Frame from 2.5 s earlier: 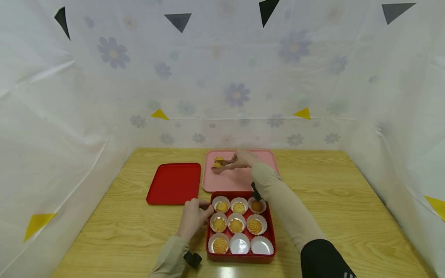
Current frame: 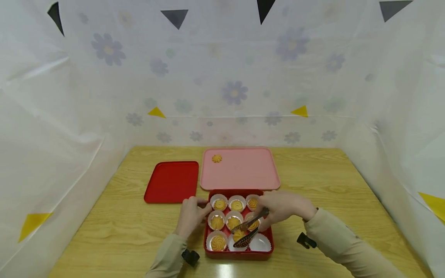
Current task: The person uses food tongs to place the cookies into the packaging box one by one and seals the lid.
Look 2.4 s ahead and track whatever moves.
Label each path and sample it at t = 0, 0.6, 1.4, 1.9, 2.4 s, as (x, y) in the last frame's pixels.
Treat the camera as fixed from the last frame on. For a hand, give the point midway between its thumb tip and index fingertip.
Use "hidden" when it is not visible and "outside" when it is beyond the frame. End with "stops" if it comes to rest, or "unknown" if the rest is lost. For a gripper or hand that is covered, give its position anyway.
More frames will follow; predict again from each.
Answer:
metal food tongs: (252, 226) (250, 227) (248, 229) (248, 218) (253, 180)
golden swirl cookie: (239, 236) (237, 238) (235, 242) stops
right hand: (259, 228) (258, 230) (258, 232) (260, 221) (259, 182)

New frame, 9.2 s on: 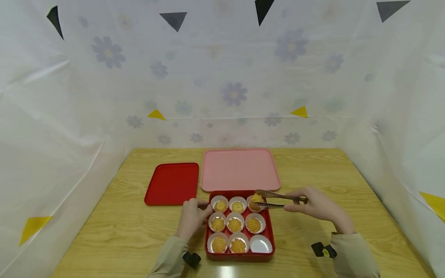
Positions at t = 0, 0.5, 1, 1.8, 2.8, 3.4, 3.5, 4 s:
metal food tongs: (280, 200) (281, 214) (280, 221) (277, 229) (271, 232) (271, 233) (271, 233) (271, 226)
golden swirl cookie: (257, 198) (259, 216) (259, 224) (260, 236) (259, 241) (257, 244) (257, 245) (259, 247)
right hand: (285, 203) (289, 215) (287, 222) (284, 231) (280, 235) (282, 236) (282, 236) (279, 229)

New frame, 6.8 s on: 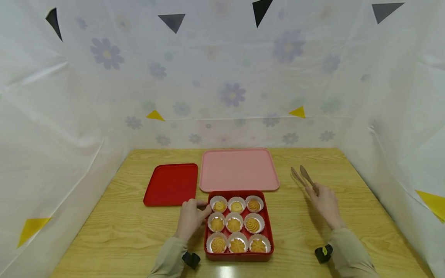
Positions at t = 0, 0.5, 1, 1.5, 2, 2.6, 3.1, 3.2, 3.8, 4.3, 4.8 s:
left hand: (212, 207) (213, 207) (212, 206) (212, 207) (212, 207) (187, 187) (149, 180) (149, 180) (151, 185) (147, 186) (147, 180)
right hand: (311, 190) (310, 192) (309, 199) (309, 201) (307, 200) (303, 184) (294, 180) (292, 180) (289, 181) stops

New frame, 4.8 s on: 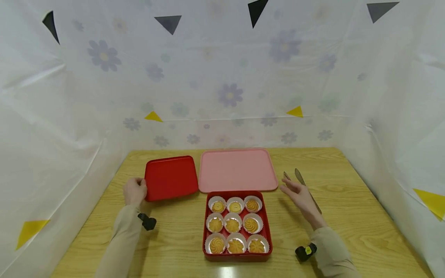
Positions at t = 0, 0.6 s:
red square box lid: (171, 178) (198, 168)
left hand: (145, 181) (172, 168)
right hand: (285, 182) (272, 180)

